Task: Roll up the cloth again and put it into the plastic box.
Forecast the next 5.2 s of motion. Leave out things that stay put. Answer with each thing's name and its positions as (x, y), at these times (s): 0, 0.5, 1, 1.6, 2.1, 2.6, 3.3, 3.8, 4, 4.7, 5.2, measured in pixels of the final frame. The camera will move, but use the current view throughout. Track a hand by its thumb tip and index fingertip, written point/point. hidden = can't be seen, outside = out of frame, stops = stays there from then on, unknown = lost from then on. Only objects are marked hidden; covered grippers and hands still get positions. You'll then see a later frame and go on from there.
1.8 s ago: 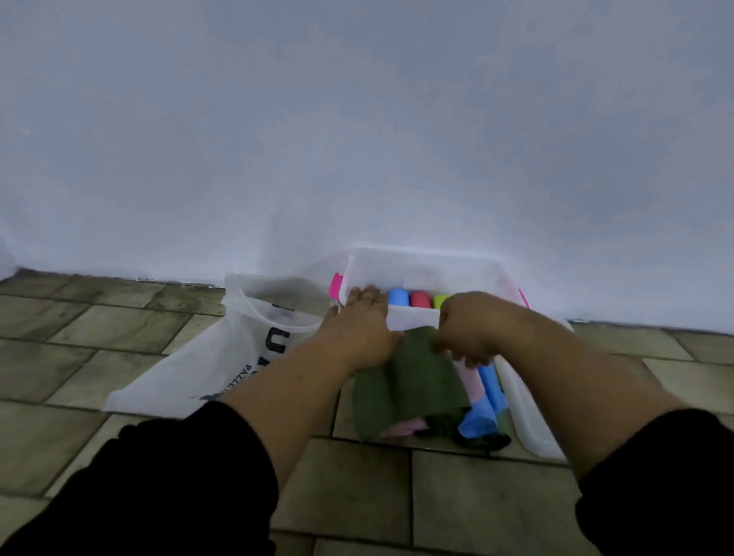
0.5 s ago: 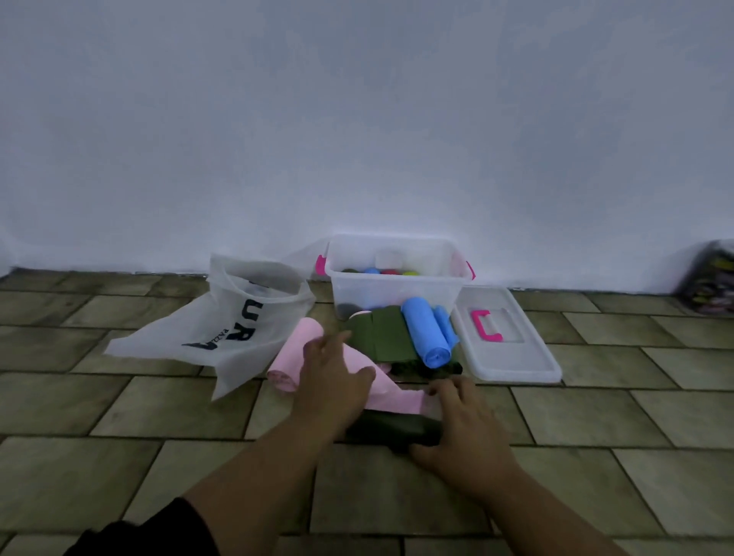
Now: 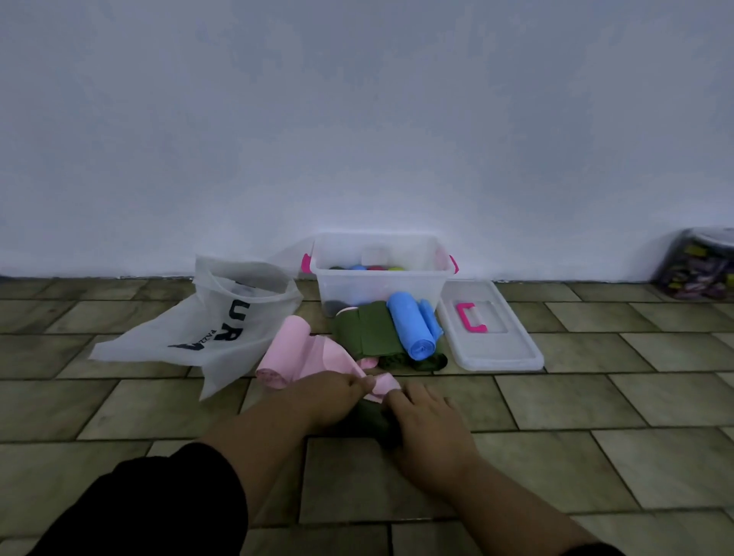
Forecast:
dark green cloth roll: (369, 422) (415, 408) (397, 380) (399, 447) (401, 444) (418, 431) (415, 417) (415, 441) (412, 427) (424, 242) (407, 269)
left hand: (376, 374)/(366, 383) (352, 358)/(358, 377) (355, 302)/(384, 325) (430, 385)/(425, 392) (431, 381)/(421, 400) (414, 455)/(412, 421) (405, 397)/(399, 386) (414, 404)/(383, 389) (414, 387)/(386, 367) (379, 272)/(348, 252) (382, 277)/(348, 253)
right hand: (389, 437)/(385, 408) (435, 391)/(439, 387) (431, 418)/(408, 380) (391, 474)/(405, 407) (377, 471)/(394, 412) (439, 451)/(430, 424) (423, 433)/(428, 407) (421, 442)/(425, 449) (415, 429)/(424, 427) (428, 235)/(428, 229) (412, 272)/(417, 272)

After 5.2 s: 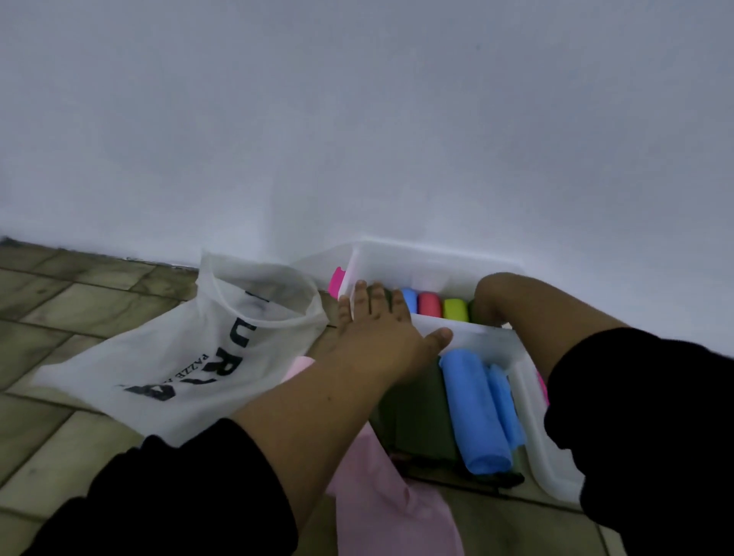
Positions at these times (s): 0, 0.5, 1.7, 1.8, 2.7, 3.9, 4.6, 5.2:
dark green cloth roll: (475, 311) (472, 312) (496, 349) (496, 349) (496, 349) (496, 349) hidden hidden
pink cloth roll: (378, 493) (378, 493) outside outside outside outside outside outside
right hand: (482, 317)/(488, 315) (477, 318)/(481, 321) outside outside outside outside outside outside

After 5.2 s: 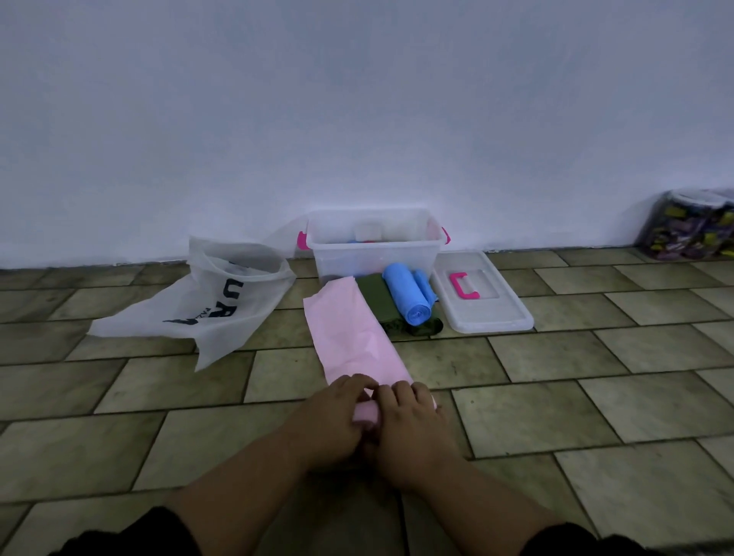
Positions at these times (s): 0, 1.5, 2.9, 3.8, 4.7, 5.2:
pink cloth roll: (366, 407) (379, 408) (372, 393) (374, 380) (370, 380) (358, 366)
left hand: (374, 417)/(380, 379) (374, 408)/(361, 404) (368, 394)/(356, 378) (359, 377)/(354, 362) (365, 353)/(356, 364) (353, 332)/(338, 331)
right hand: (360, 431)/(375, 391) (391, 394)/(385, 378) (380, 391)/(378, 370) (384, 388)/(376, 356) (371, 379)/(382, 383) (356, 361)/(356, 360)

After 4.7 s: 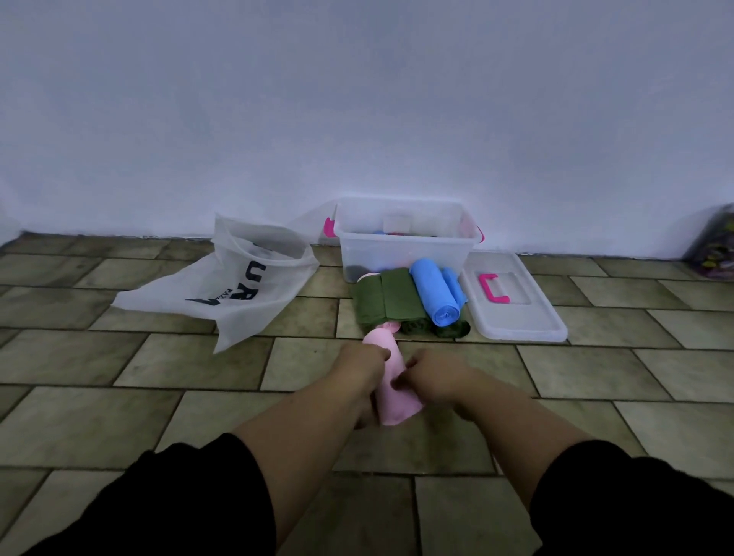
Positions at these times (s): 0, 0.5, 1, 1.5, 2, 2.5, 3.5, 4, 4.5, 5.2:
pink cloth roll: (391, 379) (379, 363) (436, 208) (352, 217) (362, 226) stops
blue cloth roll: (436, 291) (436, 291) (436, 291) (436, 291) (436, 291) (432, 290) (391, 387) (374, 396) (391, 393) (386, 384)
left hand: (388, 351)/(377, 361) (377, 328)/(360, 325) (373, 245)/(352, 213) (368, 259)/(353, 213) (369, 261)/(352, 214) (370, 254)/(350, 212) (389, 356)/(389, 351) (394, 345)/(373, 365) (401, 368)/(400, 333) (370, 373)/(367, 370)
right hand: (393, 379)/(403, 385) (380, 360)/(379, 358) (443, 210)/(446, 198) (354, 233)/(357, 232) (371, 210)/(369, 208) (419, 301)/(439, 265) (415, 393)/(413, 356) (352, 420)/(373, 362) (395, 410)/(388, 379) (395, 399)/(388, 367)

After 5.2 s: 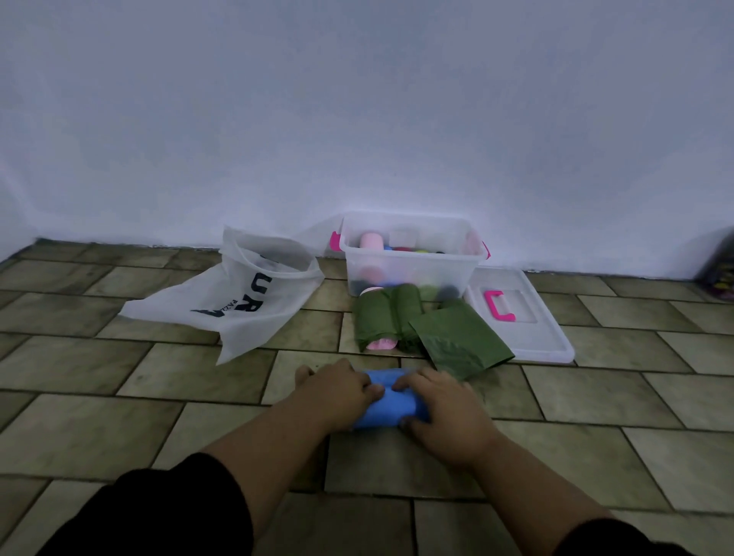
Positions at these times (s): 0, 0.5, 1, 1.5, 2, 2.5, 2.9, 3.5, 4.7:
blue cloth roll: (388, 402) (390, 403) (384, 372) (433, 223) (382, 241) stops
dark green cloth roll: (461, 338) (461, 338) (461, 338) (461, 338) (461, 338) (461, 338) (458, 335) (429, 405) (395, 394)
left hand: (372, 391)/(368, 386) (386, 379)/(351, 361) (393, 338)/(363, 328) (392, 267)/(367, 235) (391, 271)/(368, 233) (392, 275)/(366, 236) (393, 277)/(364, 235) (390, 372)/(398, 339) (408, 356)/(408, 366)
right hand: (395, 418)/(389, 385) (396, 393)/(405, 409) (388, 379)/(392, 365) (438, 222)/(442, 218) (382, 253)/(394, 244) (403, 230)/(403, 232) (459, 325)/(476, 318) (438, 429)/(427, 387) (378, 424)/(384, 375)

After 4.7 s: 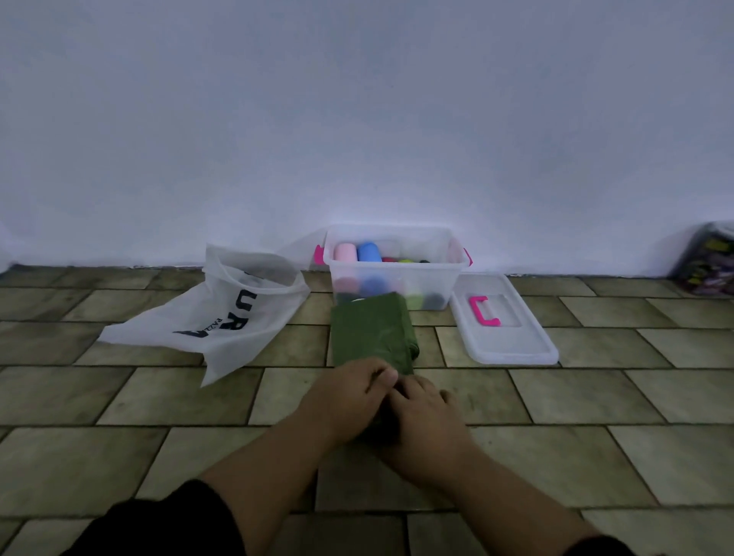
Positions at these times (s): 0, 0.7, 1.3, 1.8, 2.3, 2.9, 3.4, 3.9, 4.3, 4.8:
dark green cloth roll: (382, 407) (369, 411) (386, 401) (381, 398) (381, 402) (383, 399) (382, 405) (363, 422) (371, 350) (413, 242)
left hand: (394, 368)/(396, 377) (397, 351)/(384, 379) (380, 417)/(373, 390) (364, 396)/(360, 386) (370, 392)/(363, 379) (376, 409)/(365, 379) (371, 395)/(361, 381) (364, 379)/(340, 364) (367, 305)/(355, 292) (382, 285)/(359, 249)
right hand: (368, 438)/(371, 387) (354, 424)/(373, 374) (400, 401)/(395, 382) (392, 405)/(393, 381) (391, 409)/(392, 383) (391, 392)/(400, 379) (385, 422)/(387, 384) (361, 411)/(369, 411) (373, 355)/(379, 341) (411, 241)/(424, 239)

